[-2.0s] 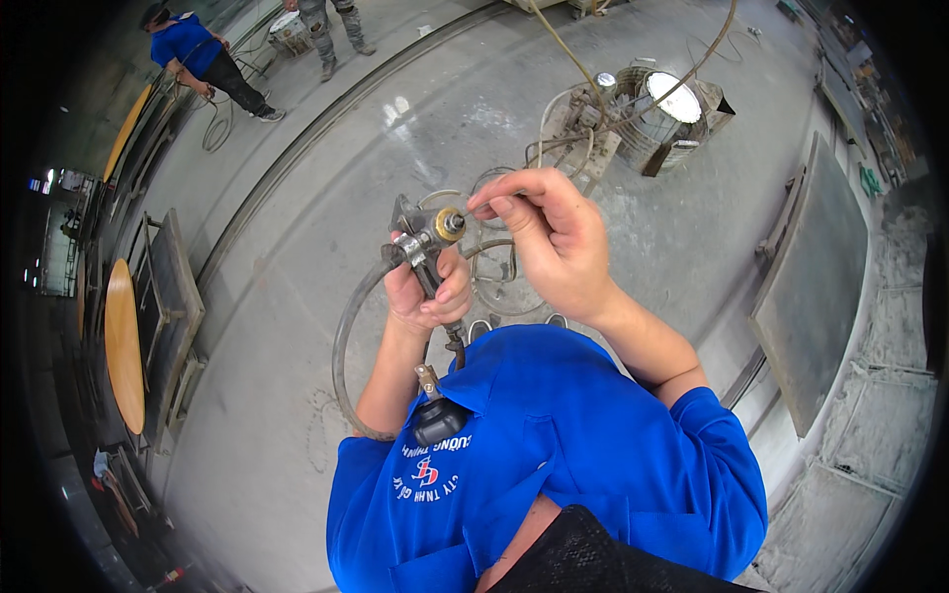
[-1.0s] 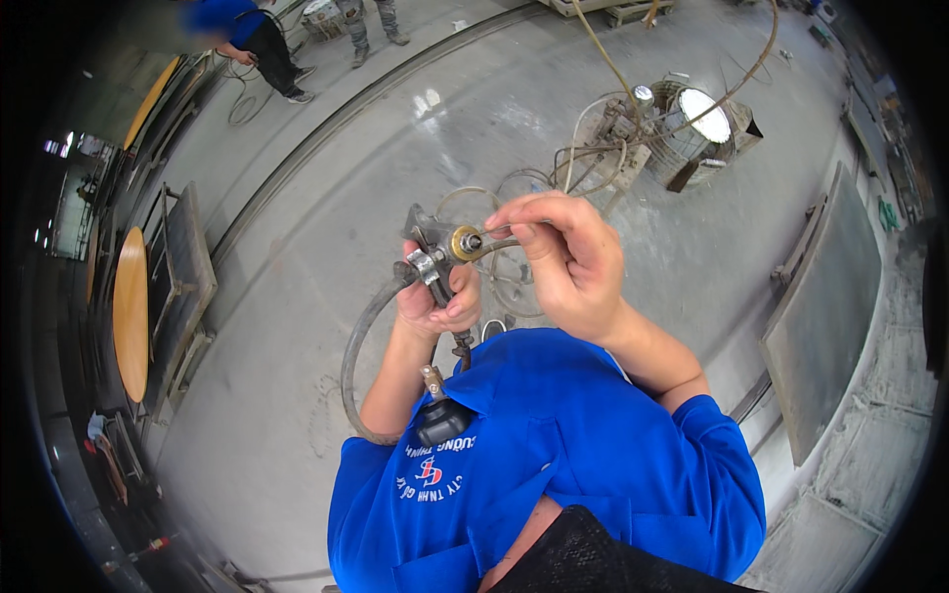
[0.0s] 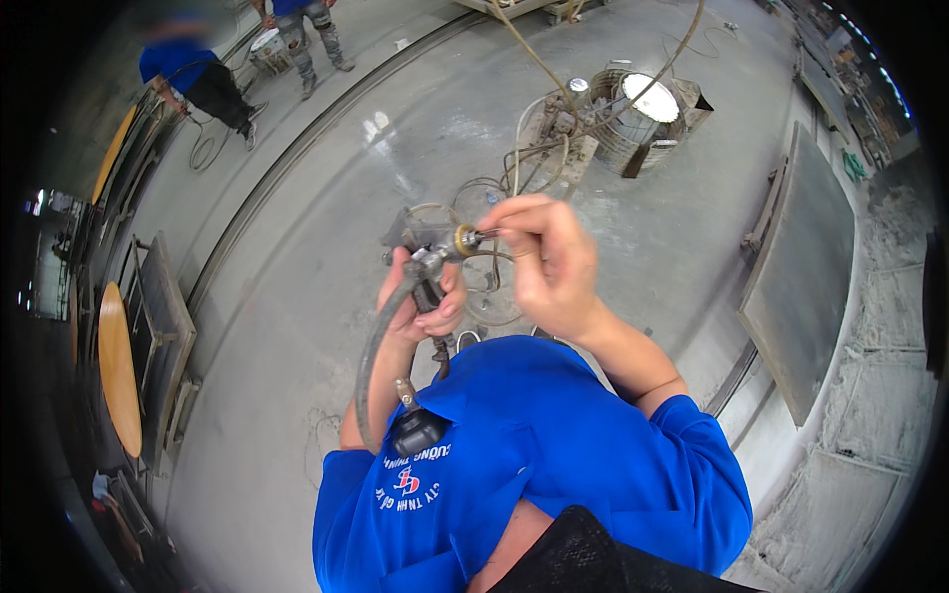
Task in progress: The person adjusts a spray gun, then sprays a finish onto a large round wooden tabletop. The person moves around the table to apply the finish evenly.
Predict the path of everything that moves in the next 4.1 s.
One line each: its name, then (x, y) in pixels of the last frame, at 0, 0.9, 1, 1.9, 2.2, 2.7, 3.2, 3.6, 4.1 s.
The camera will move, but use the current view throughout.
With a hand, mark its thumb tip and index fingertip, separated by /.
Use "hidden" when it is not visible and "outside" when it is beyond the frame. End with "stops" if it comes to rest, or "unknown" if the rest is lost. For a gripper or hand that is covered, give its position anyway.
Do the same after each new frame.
gray metal spray gun: (427, 249) (419, 258) (420, 257) (412, 259) (413, 259) (421, 257) (452, 235) (353, 235) (368, 250)
thin metal cleaning needle: (494, 233) (485, 239) (487, 240) (490, 240) (492, 242) (494, 244) (542, 215) (505, 224) (451, 239)
spray gun hoses: (365, 363) (352, 378) (353, 378) (350, 380) (351, 380) (363, 375) (449, 365) (349, 390) (359, 380)
left hand: (386, 249)/(442, 287) (376, 254)/(439, 296) (377, 253)/(439, 295) (370, 258)/(434, 298) (369, 256)/(437, 296) (380, 257)/(443, 297) (417, 235)/(494, 242) (334, 243)/(384, 257) (343, 252)/(398, 272)
right hand: (515, 220)/(514, 219) (506, 235)/(505, 226) (507, 238)/(503, 229) (513, 238)/(517, 228) (514, 241)/(518, 234) (504, 246)/(507, 241) (558, 214)/(565, 212) (758, 178)/(750, 178) (477, 236)/(474, 225)

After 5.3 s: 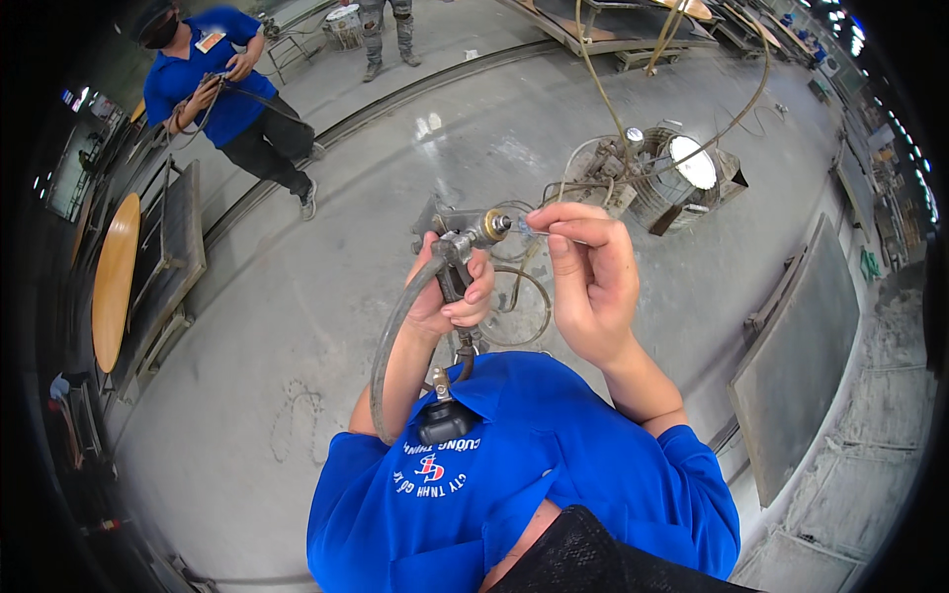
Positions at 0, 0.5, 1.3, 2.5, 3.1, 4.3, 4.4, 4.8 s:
gray metal spray gun: (451, 245) (451, 237) (462, 247) (432, 254) (463, 250) (482, 282) (483, 279) (483, 271)
thin metal cleaning needle: (540, 231) (534, 223) (618, 208) (498, 237) (529, 252) (570, 325) (575, 324) (591, 299)
spray gun hoses: (383, 351) (381, 344) (387, 358) (351, 351) (389, 357) (390, 387) (376, 383) (373, 348)
left hand: (417, 227)/(470, 272) (416, 225)/(469, 269) (425, 227)/(476, 276) (392, 236)/(443, 288) (420, 237)/(470, 291) (440, 260)/(483, 330) (434, 256)/(481, 330) (439, 237)/(484, 309)
right hand: (551, 234)/(558, 226) (549, 226)/(554, 218) (643, 210)/(648, 205) (508, 250)/(510, 247) (538, 250)/(546, 251) (589, 338)/(602, 334) (597, 337)/(614, 335) (602, 310)/(613, 302)

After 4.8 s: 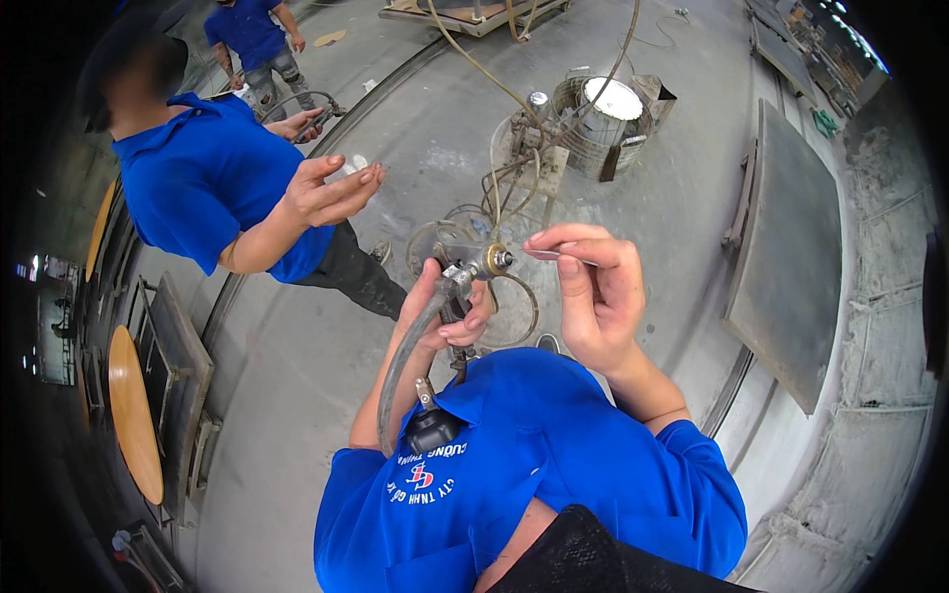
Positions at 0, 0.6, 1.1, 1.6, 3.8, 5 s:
gray metal spray gun: (460, 270) (463, 267) (504, 253) (460, 226) (612, 258) (526, 340)
thin metal cleaning needle: (550, 254) (544, 247) (573, 245) hidden (689, 241) hidden
spray gun hoses: (394, 371) (393, 355) (446, 359) (409, 346) (515, 394) (501, 400)
left hand: (413, 257)/(473, 301) (421, 247)/(476, 294) (470, 241)/(516, 287) (440, 233)/(486, 269) (577, 331)/(573, 301) (566, 325)/(582, 327)
right hand: (564, 258)/(568, 248) (552, 249)/(555, 244) (584, 245)/(586, 245) (776, 242)/(771, 241) (709, 246)/(703, 240) (704, 269)/(709, 262)

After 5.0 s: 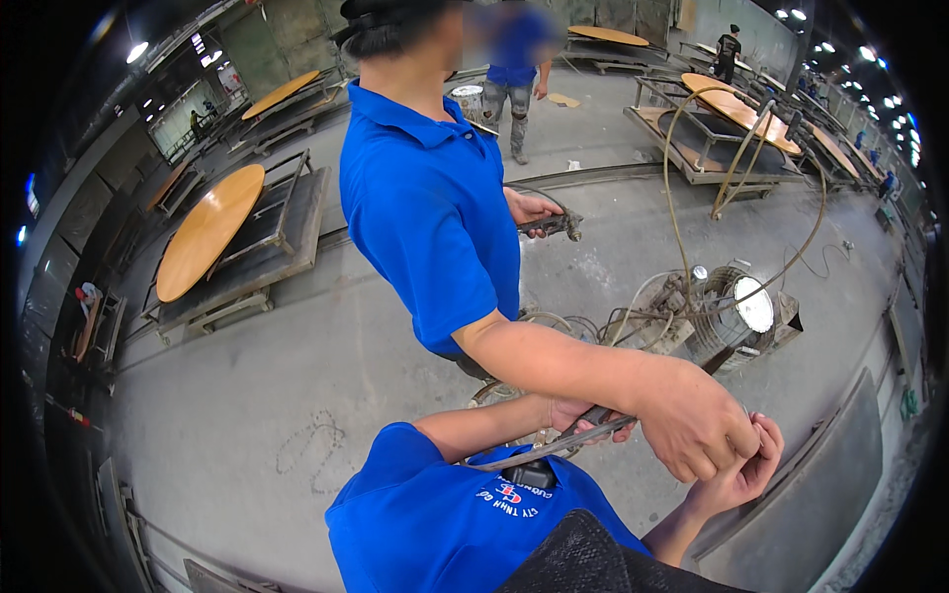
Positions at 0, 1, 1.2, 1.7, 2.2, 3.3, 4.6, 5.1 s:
gray metal spray gun: (596, 417) (605, 397) (593, 389) (591, 378) (573, 368) (541, 306) (494, 330) (501, 351)
brass air cap: hidden hidden hidden hidden hidden hidden (591, 329) (532, 331)
spray gun hoses: (546, 448) (523, 441) (511, 441) (509, 432) (485, 417) (495, 309) (454, 415) (472, 449)
left hand: (631, 422)/(639, 434) (599, 372)/(607, 417) (590, 367)/(601, 411) (583, 356)/(586, 402) (556, 349)/(566, 395) (525, 299)/(547, 320) (472, 332)/(511, 348) (472, 348)/(515, 367)
right hand: (748, 432)/(754, 428) (712, 403)/(708, 388) (700, 398)/(695, 386) (654, 398)/(647, 391) (613, 394)/(616, 387) (664, 373)/(668, 371) (597, 335)/(591, 324) (537, 349)/(527, 311)

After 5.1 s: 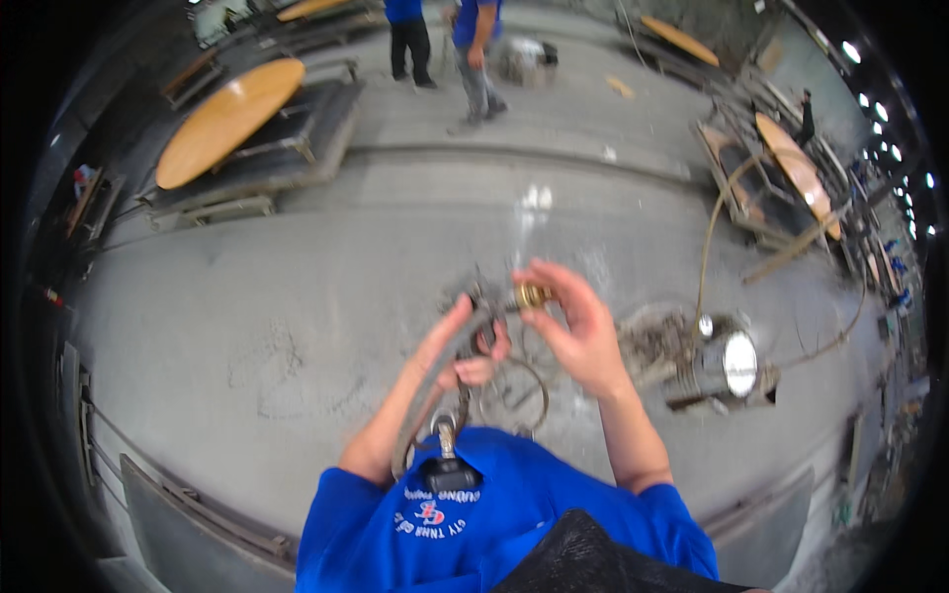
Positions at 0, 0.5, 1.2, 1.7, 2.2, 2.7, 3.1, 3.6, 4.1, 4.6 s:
gray metal spray gun: (485, 307) (509, 325) (527, 331) (523, 329) (530, 319) (524, 320) (536, 331) (532, 328) (489, 324) (495, 325)
brass air cap: (529, 295) (547, 326) (568, 335) (569, 330) (579, 330) (577, 329) (591, 339) (579, 333) (555, 335) hidden
spray gun hoses: (420, 412) (450, 409) (465, 419) (445, 410) (449, 396) (433, 395) (459, 418) (459, 414) (395, 363) (384, 369)
left hand: (453, 294)/(496, 331) (485, 317)/(515, 352) (506, 319)/(533, 356) (496, 312)/(524, 356) (506, 304)/(533, 354) (500, 299)/(533, 351) (515, 312)/(541, 364) (506, 317)/(531, 362) (472, 306)/(498, 340) (483, 304)/(507, 344)
right hand: (529, 318)/(531, 270) (549, 339)/(543, 313) (564, 346)/(563, 321) (558, 339)/(568, 313) (571, 350)/(579, 311) (574, 349)/(576, 313) (572, 347)/(585, 327) (566, 341)/(573, 322) (546, 344)/(553, 315) (554, 353)/(570, 322)

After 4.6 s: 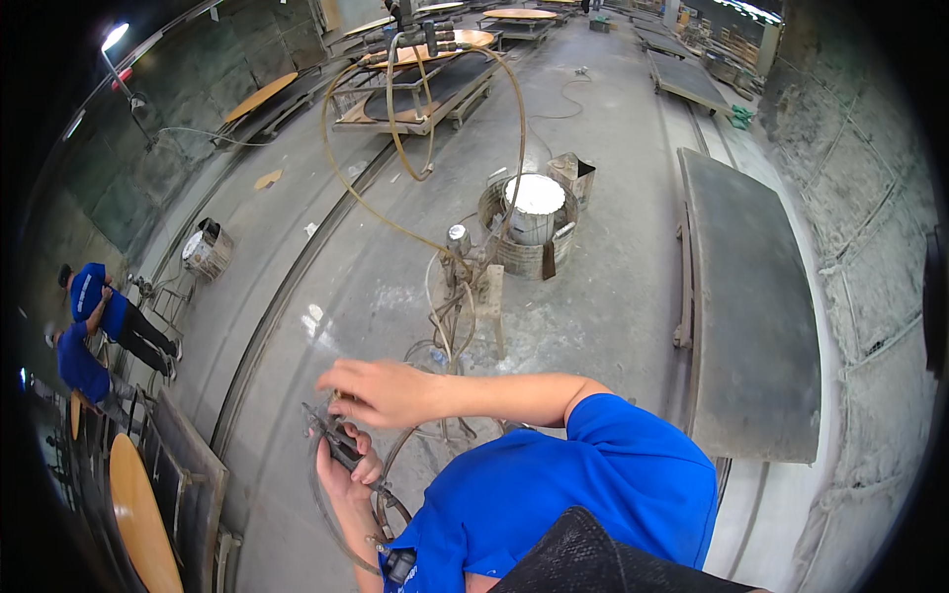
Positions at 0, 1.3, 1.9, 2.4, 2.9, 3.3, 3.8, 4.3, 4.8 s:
gray metal spray gun: (331, 433) (344, 437) (344, 416) (334, 422) (326, 419) (326, 409) (281, 349) (217, 305) (599, 501)
brass air cap: hidden (350, 400) (359, 387) (351, 390) (347, 388) (352, 376) (304, 307) (469, 425) (574, 480)
spray gun hoses: (329, 526) (342, 517) (374, 509) (372, 512) (365, 505) (381, 496) (391, 435) (464, 453) outside
left hand: (313, 433)/(347, 432) (311, 425)/(351, 432) (324, 419)/(370, 426) (315, 427)/(363, 429) (308, 425)/(358, 427) (308, 408)/(355, 412) (272, 355)/(313, 347) (226, 281)/(240, 279) (598, 531)/(587, 497)
right hand: (340, 413)/(324, 389) (352, 413)/(332, 387) (351, 397)/(364, 375) (354, 404)/(362, 375) (341, 382)/(364, 379) (337, 361)/(358, 366) (370, 309)/(344, 332) (446, 469)/(459, 506) (636, 572)/(631, 551)

